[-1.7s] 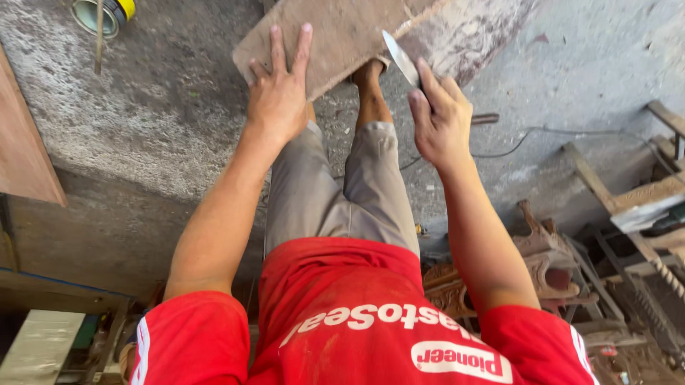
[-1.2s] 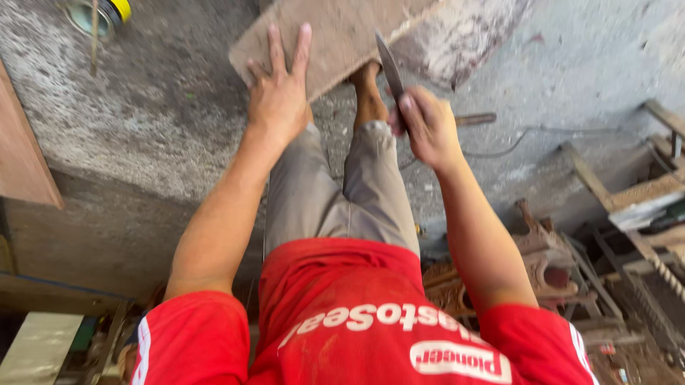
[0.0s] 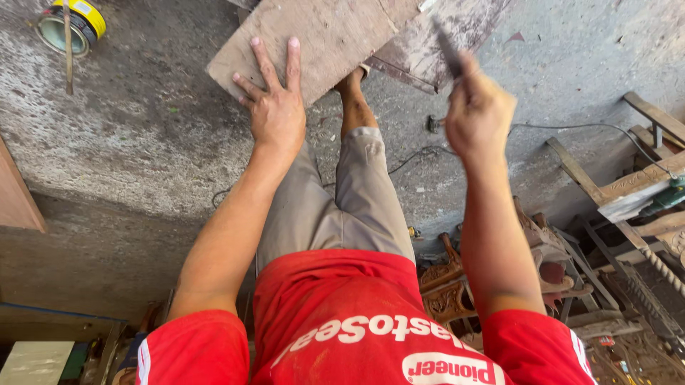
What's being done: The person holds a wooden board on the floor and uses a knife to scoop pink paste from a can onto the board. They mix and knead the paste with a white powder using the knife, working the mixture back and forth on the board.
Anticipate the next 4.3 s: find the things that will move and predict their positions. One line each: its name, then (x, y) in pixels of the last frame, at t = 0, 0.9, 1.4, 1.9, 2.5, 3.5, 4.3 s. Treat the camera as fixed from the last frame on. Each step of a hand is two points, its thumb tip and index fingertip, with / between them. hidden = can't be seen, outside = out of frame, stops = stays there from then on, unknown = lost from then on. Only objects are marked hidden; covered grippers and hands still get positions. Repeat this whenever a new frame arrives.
steel knife: (449, 51) (419, 6) (483, 8) (394, 64) (396, 59) (411, 73) (426, 80)
plywood mixing board: (316, 37) (313, 33) (327, 30) (312, 50) (312, 46) (314, 52) (320, 52)
left hand: (290, 93)/(291, 40) (286, 87)/(285, 38) (292, 92)/(289, 37) (285, 105)/(292, 38) (280, 105)/(289, 36) (283, 109)/(293, 34) (294, 92)/(299, 35)
right hand: (456, 77)/(453, 51) (447, 31)/(438, 2) (458, 45)/(466, 16) (410, 95)/(418, 64) (410, 91)/(409, 75) (416, 102)/(419, 66) (431, 108)/(429, 80)

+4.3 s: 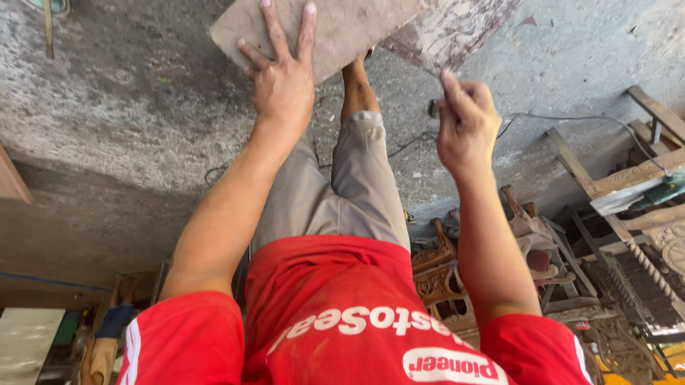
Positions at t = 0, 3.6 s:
steel knife: (439, 62) outside
plywood mixing board: (326, 24) outside
left hand: (296, 66)/(306, 3) outside
right hand: (441, 92)/(442, 62) (437, 27)/(436, 9)

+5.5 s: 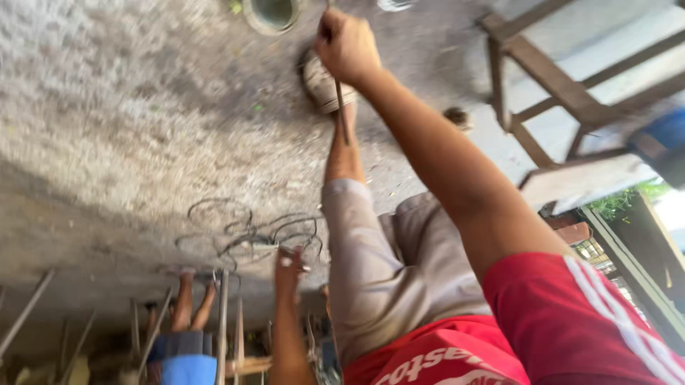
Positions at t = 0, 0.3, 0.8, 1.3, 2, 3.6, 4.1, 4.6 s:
thin wooden stick: (337, 86) (648, 100) outside outside outside outside outside outside
blue can of pink paste: (661, 144) (661, 144) (661, 144) (661, 144) (632, 160) (603, 170) (603, 161) (598, 161)
round metal can lid: (293, 260) (295, 181) outside hidden hidden hidden hidden hidden
left hand: (298, 249)/(280, 244) (296, 178)/(286, 144) outside unknown
right hand: (303, 22)/(313, 18) (480, 137)/(492, 99) (573, 268)/(572, 251) (602, 268)/(602, 257) (670, 246)/(669, 239) (654, 235)/(648, 233) (645, 248)/(645, 244) (662, 233)/(658, 232)

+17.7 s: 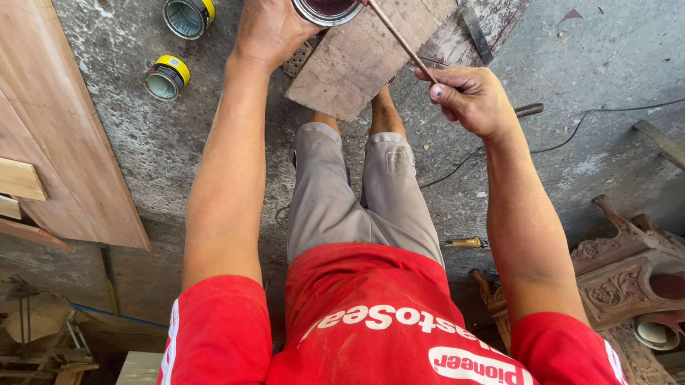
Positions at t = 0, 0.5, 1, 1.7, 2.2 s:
steel knife: (474, 30) (474, 30) (474, 30) (451, 43) (434, 52)
thin wooden stick: (412, 56) (411, 71) (400, 89) (383, 98) (372, 84)
right hand: (429, 92)/(422, 76) (417, 92)/(402, 86) (429, 97)/(419, 95) (458, 67)/(457, 56) (444, 66)/(439, 51)

